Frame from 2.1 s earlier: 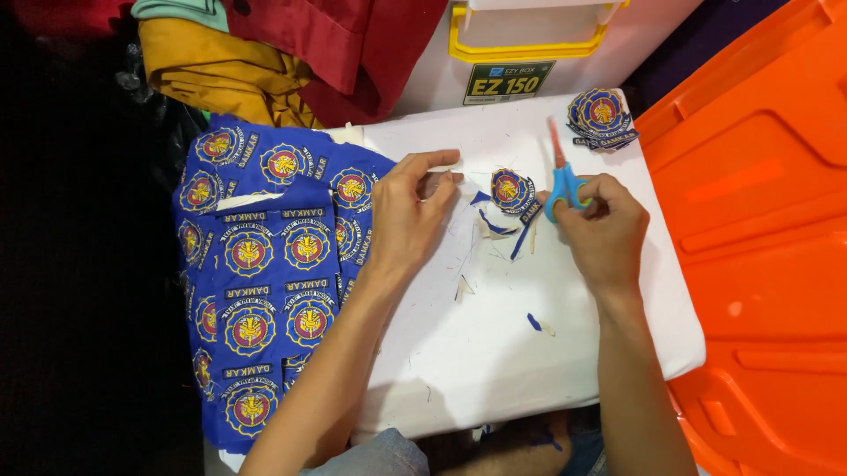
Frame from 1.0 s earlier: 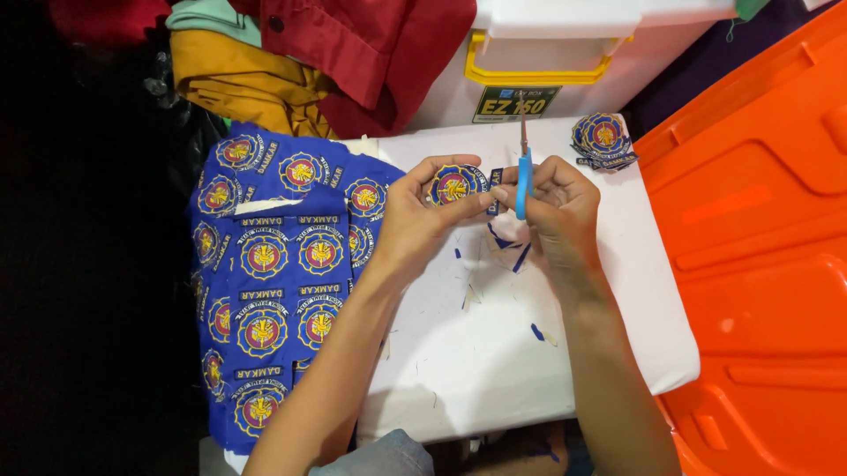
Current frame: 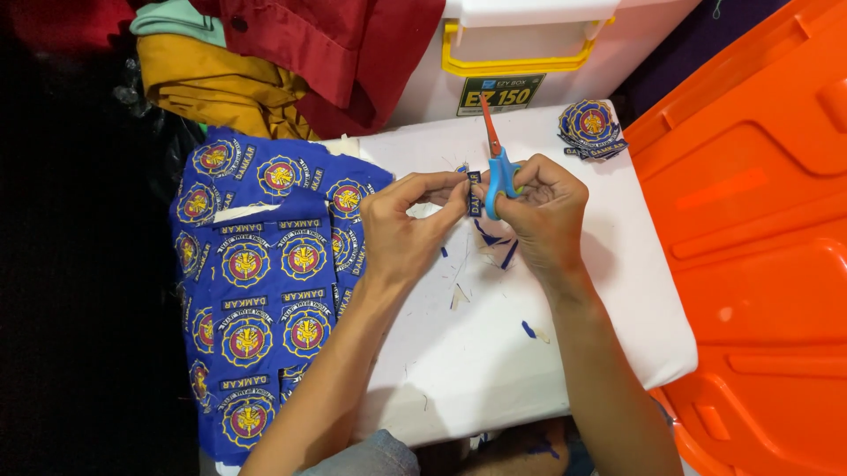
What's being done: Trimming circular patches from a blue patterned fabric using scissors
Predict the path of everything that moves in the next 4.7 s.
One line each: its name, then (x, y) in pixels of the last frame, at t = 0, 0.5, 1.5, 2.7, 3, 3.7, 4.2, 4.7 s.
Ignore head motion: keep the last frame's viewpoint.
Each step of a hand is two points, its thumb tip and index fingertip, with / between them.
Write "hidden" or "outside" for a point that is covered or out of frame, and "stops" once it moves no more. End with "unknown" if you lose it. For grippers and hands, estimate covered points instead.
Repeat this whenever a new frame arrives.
round blue DAMKAR patch: (467, 193) (471, 197) (471, 194) (457, 184) (457, 188) (471, 203) (474, 206) (479, 209)
right hand: (485, 194)/(509, 197) (480, 193)/(508, 199) (483, 193)/(503, 198) (469, 200)/(497, 212) (475, 206)/(505, 219) (491, 193)/(505, 204) (477, 187)/(504, 204) (485, 184)/(517, 200)

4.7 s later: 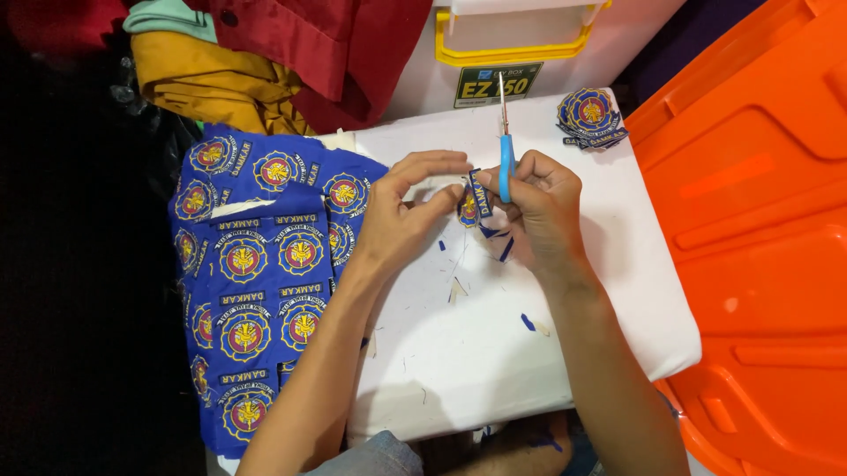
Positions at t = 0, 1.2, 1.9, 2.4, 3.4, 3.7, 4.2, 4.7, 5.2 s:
blue-handled scissors: (506, 141) (473, 202) (472, 200) (473, 199) (491, 162) (491, 171) (511, 146) (504, 169) (498, 179)
round blue DAMKAR patch: (474, 201) (413, 178) (413, 179) (411, 181) (388, 138) (384, 136) (406, 121) (423, 127) (423, 130)
left hand: (458, 187)/(462, 164) (436, 163)/(432, 142) (436, 167)/(435, 148) (435, 167)/(434, 149) (417, 153)/(404, 145) (417, 153)/(404, 147) (425, 156)/(410, 133) (434, 167)/(428, 142) (435, 171)/(428, 146)
right hand: (480, 175)/(513, 191) (492, 219)/(489, 258) (489, 215)/(494, 257) (495, 212)/(498, 257) (511, 180)/(508, 177) (490, 187)/(510, 178) (531, 154)/(536, 151) (516, 183)/(534, 168) (504, 193)/(530, 183)

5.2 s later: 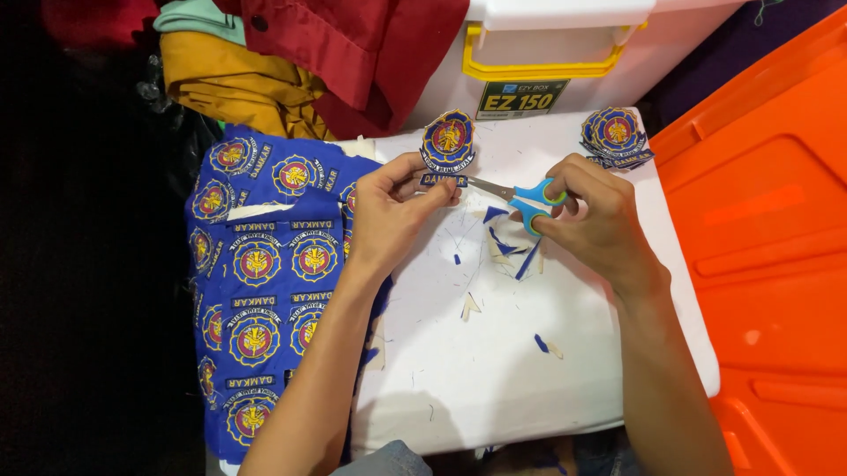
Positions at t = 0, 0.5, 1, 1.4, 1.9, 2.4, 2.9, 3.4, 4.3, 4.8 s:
blue-handled scissors: (520, 197) (517, 201) (517, 200) (524, 200) (525, 191) (524, 199) (544, 179) (550, 168) (542, 168) (539, 178)
round blue DAMKAR patch: (447, 144) (455, 149) (456, 150) (453, 148) (451, 141) (444, 140) (436, 151) (473, 175) (469, 216) (475, 234)
left hand: (456, 186)/(451, 160) (462, 192)/(452, 158) (461, 193)/(454, 157) (457, 190)/(451, 157) (455, 185)/(455, 160) (458, 184)/(454, 165) (468, 187)/(460, 169) (506, 211)/(491, 180) (494, 220)/(484, 190) (487, 211)/(488, 201)
right hand: (525, 211)/(553, 203) (521, 214)/(552, 207) (521, 214)/(551, 208) (530, 211)/(556, 207) (524, 220)/(552, 203) (520, 226)/(549, 215) (515, 211)/(550, 204) (506, 200)/(547, 200) (501, 204)/(536, 202) (502, 212)/(542, 209)

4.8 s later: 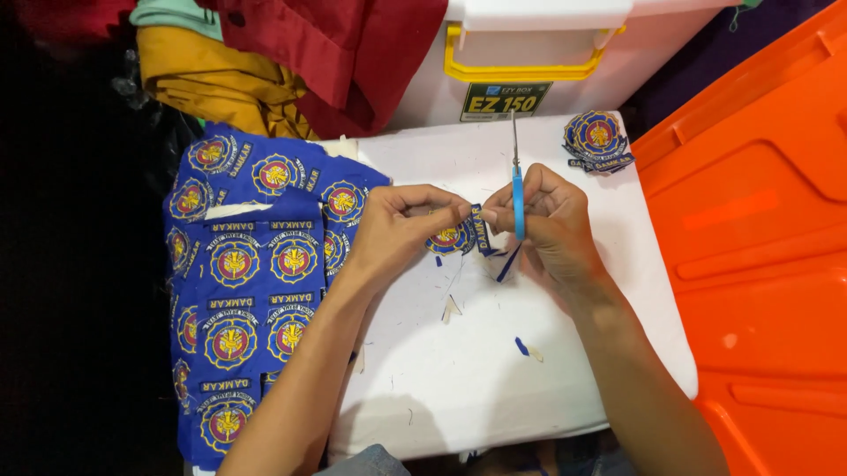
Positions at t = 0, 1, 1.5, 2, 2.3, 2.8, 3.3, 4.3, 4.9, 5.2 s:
blue-handled scissors: (517, 177) (491, 227) (492, 226) (495, 227) (494, 226) (492, 226) (546, 175) (526, 179) stops
round blue DAMKAR patch: (454, 233) (432, 213) (431, 215) (430, 215) (429, 214) (426, 219) (446, 222) (477, 227) (489, 224) (489, 226)
left hand: (466, 210)/(467, 200) (445, 185)/(441, 173) (442, 188)/(440, 173) (444, 189)/(441, 175) (443, 189)/(440, 176) (440, 190)/(440, 179) (460, 202)/(460, 188) (475, 207)/(478, 199) stops
right hand: (480, 211)/(520, 208) (520, 253)/(507, 285) (525, 247)/(510, 285) (531, 245)/(514, 286) (532, 243)/(513, 287) (537, 240)/(512, 288) (503, 207)/(502, 205) (481, 208)/(519, 215) stops

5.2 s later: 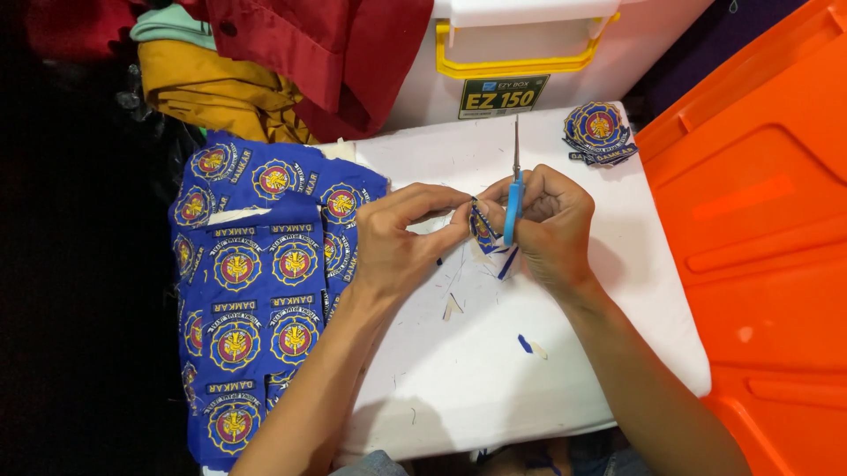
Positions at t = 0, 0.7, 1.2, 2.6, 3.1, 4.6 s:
blue-handled scissors: (516, 180) (513, 179) (515, 174) (476, 221) stops
round blue DAMKAR patch: (483, 223) (480, 223) (472, 224) (435, 222) stops
left hand: (472, 207)/(468, 198) (469, 205)/(464, 200) (470, 205)/(464, 200) (430, 186)/(431, 187) (432, 184)/(431, 189) (425, 187)/(425, 189)
right hand: (475, 206)/(511, 216) (471, 206)/(507, 216) (472, 204)/(507, 214) (466, 252)/(491, 276) (466, 247)/(491, 276) (453, 261)/(496, 269)

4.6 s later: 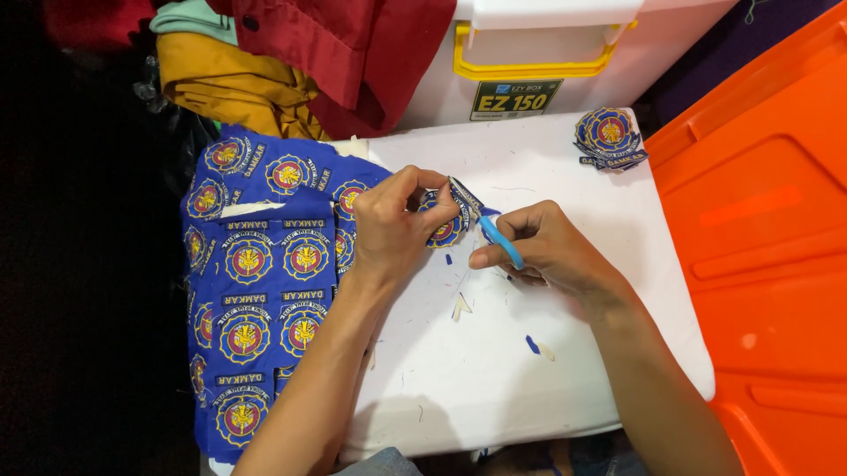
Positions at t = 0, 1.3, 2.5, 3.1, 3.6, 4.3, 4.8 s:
blue-handled scissors: (486, 222) (487, 222) (487, 214) (484, 215) (481, 213) (517, 179) (542, 166)
round blue DAMKAR patch: (446, 219) (447, 224) (448, 212) (448, 212) (447, 208) (466, 228) (477, 217)
left hand: (442, 186)/(443, 188) (450, 190)/(445, 194) (444, 179)/(443, 177) (440, 179)/(440, 178) (441, 179)/(440, 178) (466, 194)/(465, 190) (447, 179)/(453, 185)
right hand: (467, 260)/(510, 269) (472, 263)/(519, 269) (480, 228)/(503, 273) (473, 236)/(499, 268) (463, 243)/(498, 265) (480, 212)/(514, 230) (497, 198)/(537, 215)

